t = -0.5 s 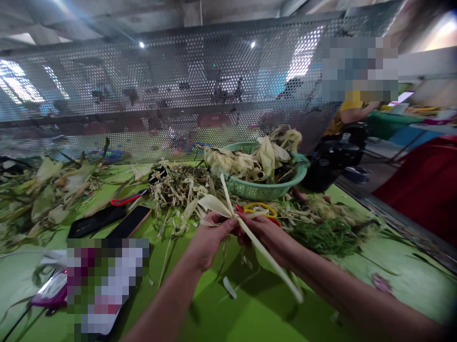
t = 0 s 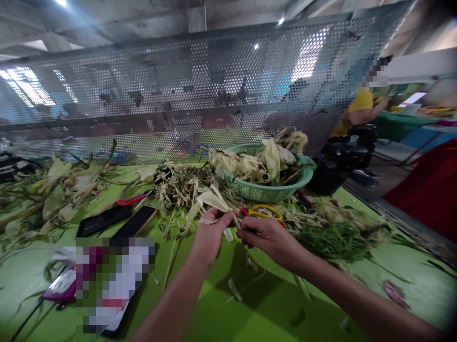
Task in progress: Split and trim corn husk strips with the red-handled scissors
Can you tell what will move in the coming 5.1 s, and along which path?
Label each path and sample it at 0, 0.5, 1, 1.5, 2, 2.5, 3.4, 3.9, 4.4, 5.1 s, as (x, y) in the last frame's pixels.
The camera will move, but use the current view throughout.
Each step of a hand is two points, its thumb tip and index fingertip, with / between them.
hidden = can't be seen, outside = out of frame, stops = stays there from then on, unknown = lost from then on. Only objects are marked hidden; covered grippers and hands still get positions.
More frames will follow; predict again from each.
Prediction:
knotted bunch of pale corn husk strips: (227, 211) (224, 208) (226, 209) (220, 210) (221, 209) (242, 223) (232, 232) (237, 220) (234, 229) (228, 224)
left hand: (234, 212)/(234, 212) (228, 210)/(231, 211) (225, 207)/(234, 213) (230, 211)/(232, 206) (231, 212)/(234, 211) (252, 232)/(259, 229) (235, 215)/(238, 218) (224, 206)/(233, 214) (233, 217)/(235, 216) (231, 213)/(230, 214)
right hand: (239, 231)/(248, 241) (242, 234)/(228, 220) (241, 238)/(228, 231) (244, 237)/(229, 227) (241, 233)/(236, 237) (247, 217)/(248, 221) (245, 255)/(233, 261) (248, 229)/(247, 229) (245, 237)/(243, 241) (247, 238)/(225, 233)

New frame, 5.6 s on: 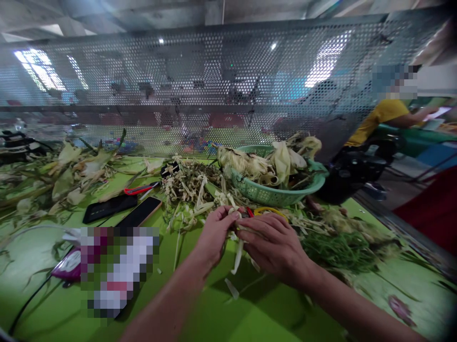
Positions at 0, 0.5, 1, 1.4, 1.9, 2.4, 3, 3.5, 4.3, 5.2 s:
knotted bunch of pale corn husk strips: (237, 221) (253, 217) (255, 217) (252, 218) (243, 210) (246, 214) (245, 223) (253, 227) (254, 223) (248, 227)
left hand: (242, 213)/(241, 211) (251, 223)/(253, 221) (254, 222)/(255, 221) (254, 223)/(251, 221) (243, 212)/(242, 213) (244, 217)/(243, 220) (245, 228)/(248, 230) (261, 235)/(260, 237) (260, 229)/(259, 234) (246, 233)/(247, 231)
right hand: (248, 241)/(238, 234) (262, 215)/(258, 214) (260, 212)/(263, 219) (256, 217)/(257, 218) (248, 227)/(250, 226) (257, 216)/(255, 213) (255, 229)/(245, 227) (255, 220)/(259, 226) (260, 210)/(256, 214) (255, 231)/(252, 235)

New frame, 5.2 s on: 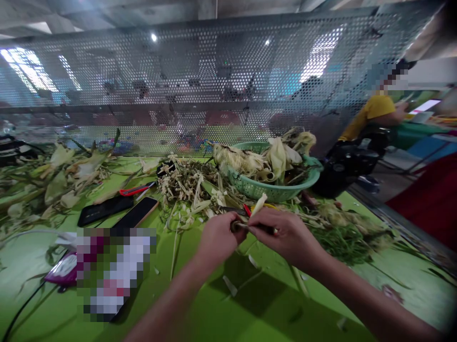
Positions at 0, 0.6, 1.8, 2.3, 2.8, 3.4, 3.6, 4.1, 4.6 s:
knotted bunch of pale corn husk strips: (244, 223) (245, 222) (252, 210) (254, 213) (254, 210) (247, 218) (243, 213) (238, 209) (252, 217)
left hand: (243, 230)/(244, 228) (241, 230)/(245, 218) (244, 217)/(245, 220) (246, 219)/(247, 221) (237, 215)/(236, 218) (247, 224)/(254, 223) (241, 221)/(247, 229) (236, 214)/(244, 218) (259, 226)/(261, 221)
right hand: (252, 227)/(249, 231) (252, 225)/(248, 228) (257, 216)/(262, 208) (251, 219)/(247, 206) (258, 211)/(261, 206) (253, 225)/(249, 216) (252, 223)/(246, 202) (258, 214)/(256, 213) (258, 211)/(259, 216)

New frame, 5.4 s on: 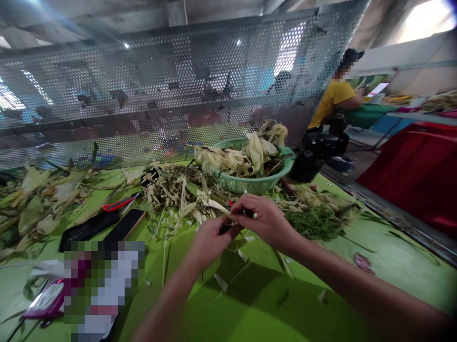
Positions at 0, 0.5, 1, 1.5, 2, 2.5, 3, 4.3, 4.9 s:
knotted bunch of pale corn husk strips: (227, 214) (228, 210) (215, 208) (214, 209) (230, 216) (218, 207) (216, 206) (218, 208) (218, 209)
left hand: (239, 227)/(242, 231) (235, 217)/(238, 224) (218, 206)/(223, 205) (214, 203)/(221, 207) (232, 214)/(238, 229) (220, 208)/(226, 205) (218, 207)/(217, 202) (225, 213)/(225, 203) (222, 209)/(222, 205)
right hand: (231, 215)/(233, 218) (237, 203)/(238, 203) (230, 215)/(230, 217) (234, 210)/(234, 211) (234, 206)/(237, 210) (233, 206)/(233, 202) (223, 231)/(223, 231) (229, 223)/(236, 228) (230, 216)/(232, 218)

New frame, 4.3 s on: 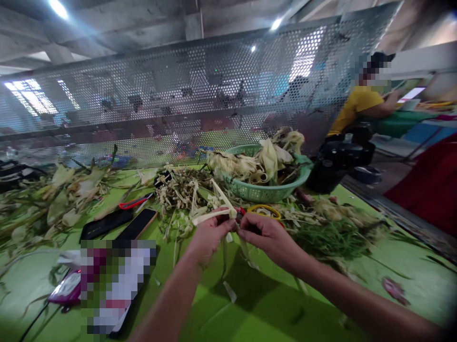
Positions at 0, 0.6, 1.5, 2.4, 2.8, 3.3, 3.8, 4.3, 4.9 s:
knotted bunch of pale corn husk strips: (230, 215) (230, 215) (234, 217) (244, 226) (235, 225) (230, 226) (236, 219) (235, 218) (238, 221)
left hand: (237, 220)/(237, 210) (234, 216)/(234, 212) (236, 217)/(234, 221) (250, 231)/(249, 233) (247, 231)/(251, 228) (259, 241)/(253, 240) (243, 222)/(243, 223) (231, 215)/(235, 220) (235, 219)/(236, 228)
right hand: (241, 230)/(248, 236) (243, 223)/(244, 226) (242, 223)/(245, 225) (245, 214)/(250, 219) (244, 223)/(241, 221) (242, 226)/(242, 230) (243, 217)/(242, 212) (241, 216)/(241, 219) (244, 220)/(244, 223)

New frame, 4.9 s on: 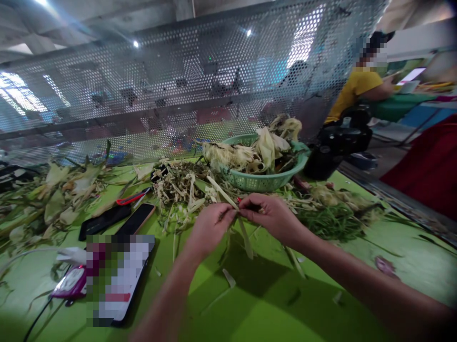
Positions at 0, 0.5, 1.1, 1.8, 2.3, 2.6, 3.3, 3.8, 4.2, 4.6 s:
knotted bunch of pale corn husk strips: (236, 211) (232, 211) (230, 206) (228, 204) (232, 205) (232, 209) (235, 213) (230, 205) (231, 207) (233, 207)
left hand: (232, 209)/(234, 217) (233, 210)/(230, 220) (234, 208)/(235, 210) (228, 205)/(227, 214) (232, 205)/(233, 208) (234, 208)/(233, 211) (242, 222)/(242, 225) (231, 207)/(230, 206) (233, 207)/(232, 205) (239, 211)/(240, 208)
right hand: (241, 210)/(241, 213) (242, 210)/(238, 206) (236, 213)/(242, 218) (240, 212)/(248, 219) (239, 210)/(237, 210) (239, 210)/(240, 214) (237, 213)/(239, 213) (243, 201)/(243, 197) (237, 207)/(239, 217) (239, 206)/(242, 209)

